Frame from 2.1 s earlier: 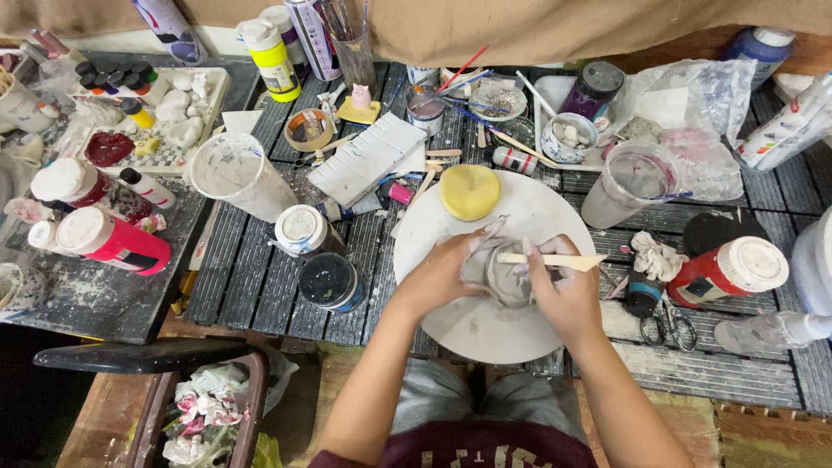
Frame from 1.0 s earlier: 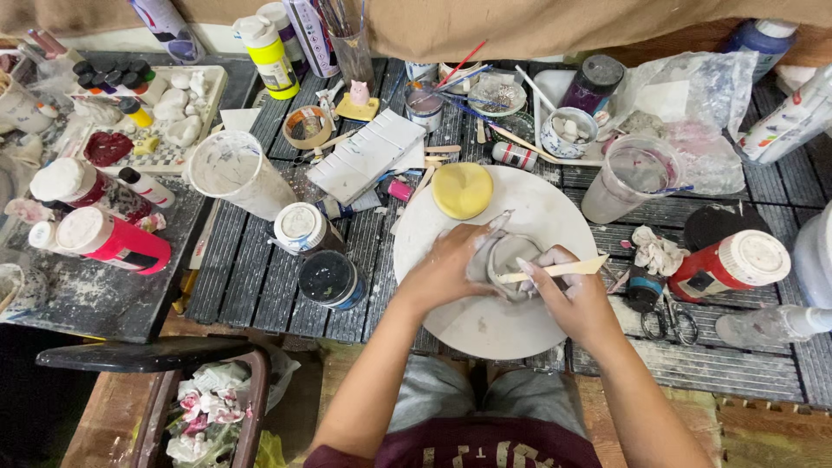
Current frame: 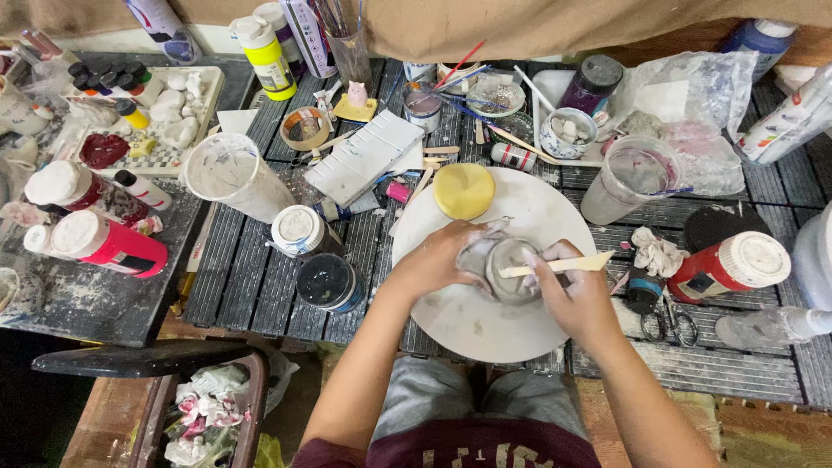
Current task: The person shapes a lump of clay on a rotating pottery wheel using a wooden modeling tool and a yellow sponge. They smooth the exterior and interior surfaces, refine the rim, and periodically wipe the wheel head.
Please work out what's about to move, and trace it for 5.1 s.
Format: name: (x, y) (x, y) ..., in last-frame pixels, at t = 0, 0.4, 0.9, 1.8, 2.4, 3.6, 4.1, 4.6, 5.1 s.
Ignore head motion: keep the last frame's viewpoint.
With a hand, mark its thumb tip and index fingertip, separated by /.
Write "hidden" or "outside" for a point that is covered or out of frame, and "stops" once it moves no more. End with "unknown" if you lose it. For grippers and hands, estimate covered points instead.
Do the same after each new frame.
wooden modeling tool: (558, 265) (550, 272) (542, 274) (582, 311) (574, 324) (568, 268) (558, 264) (557, 256) (562, 265)
small gray clay bowl: (512, 268) (511, 267) (510, 266) (524, 254) stops
left hand: (482, 285)/(494, 226) (481, 283)/(488, 227) (480, 279)/(490, 225) (495, 300)/(492, 255) (503, 308)/(505, 280) (498, 285)/(491, 218) (496, 276)/(507, 210) (496, 274)/(511, 208) (515, 299)/(515, 211)
right hand: (529, 261)/(535, 272) (523, 268)/(528, 275) (521, 272)/(521, 273) (557, 301)/(562, 295) (549, 312)/(558, 306) (542, 262)/(542, 263) (537, 260)/(534, 262) (536, 253)/(538, 258) (535, 263)/(536, 267)

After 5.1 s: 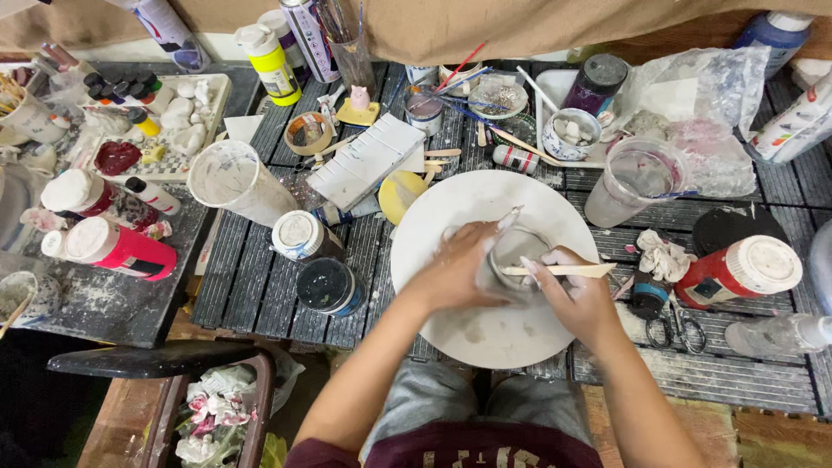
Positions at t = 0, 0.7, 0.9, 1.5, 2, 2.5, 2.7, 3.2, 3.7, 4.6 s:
wooden modeling tool: (559, 270) (570, 254) (566, 253) (577, 249) (577, 263) (559, 272) (554, 264) (554, 267) (556, 265) (581, 246)
small gray clay bowl: (517, 261) (517, 259) (517, 261) (521, 262) (512, 286) (511, 286) (514, 285) (510, 289) (509, 289) (516, 289)
left hand: (511, 305)/(511, 217) (516, 299)/(506, 216) (517, 303)/(499, 223) (530, 305)/(515, 215) (512, 333)/(520, 241) (510, 323)/(514, 243) (510, 324)/(514, 243) (509, 331)/(517, 241) (509, 327)/(515, 246) (538, 325)/(514, 239)
right hand: (532, 268)/(533, 272) (548, 266)/(545, 269) (548, 263)/(545, 269) (558, 263)/(549, 263) (560, 274)/(554, 271) (538, 284)/(536, 290) (536, 280)/(531, 279) (536, 283)/(530, 280) (540, 283)/(531, 278) (563, 263)/(557, 259)

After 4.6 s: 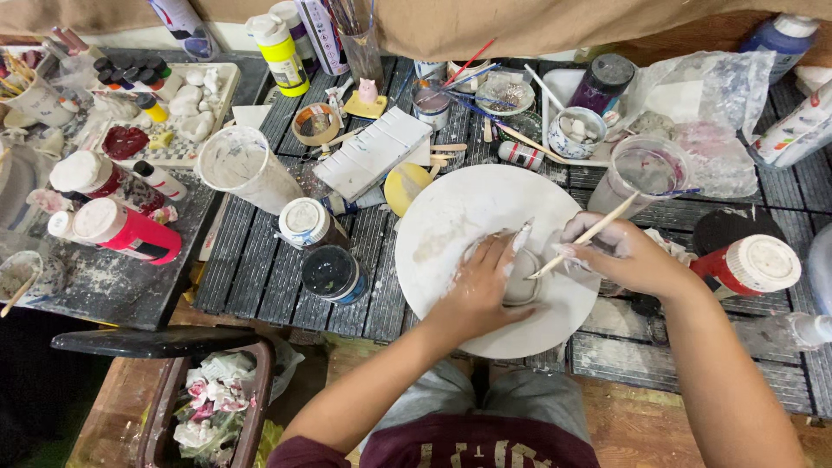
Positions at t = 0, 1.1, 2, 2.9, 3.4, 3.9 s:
wooden modeling tool: (585, 237) (533, 255) (533, 256) (535, 264) (537, 268) (593, 243)
small gray clay bowl: (521, 277) (496, 281) stops
left hand: (541, 312)/(520, 228) (502, 317)/(499, 237) (508, 312)/(500, 237) (504, 316)/(498, 240) (502, 315)/(498, 239) (503, 318)/(492, 229)
right hand: (567, 252)/(561, 249) (522, 270)/(513, 264) (519, 273)/(509, 265) (521, 277)/(520, 282) (521, 279)/(521, 285) (579, 246)/(574, 246)

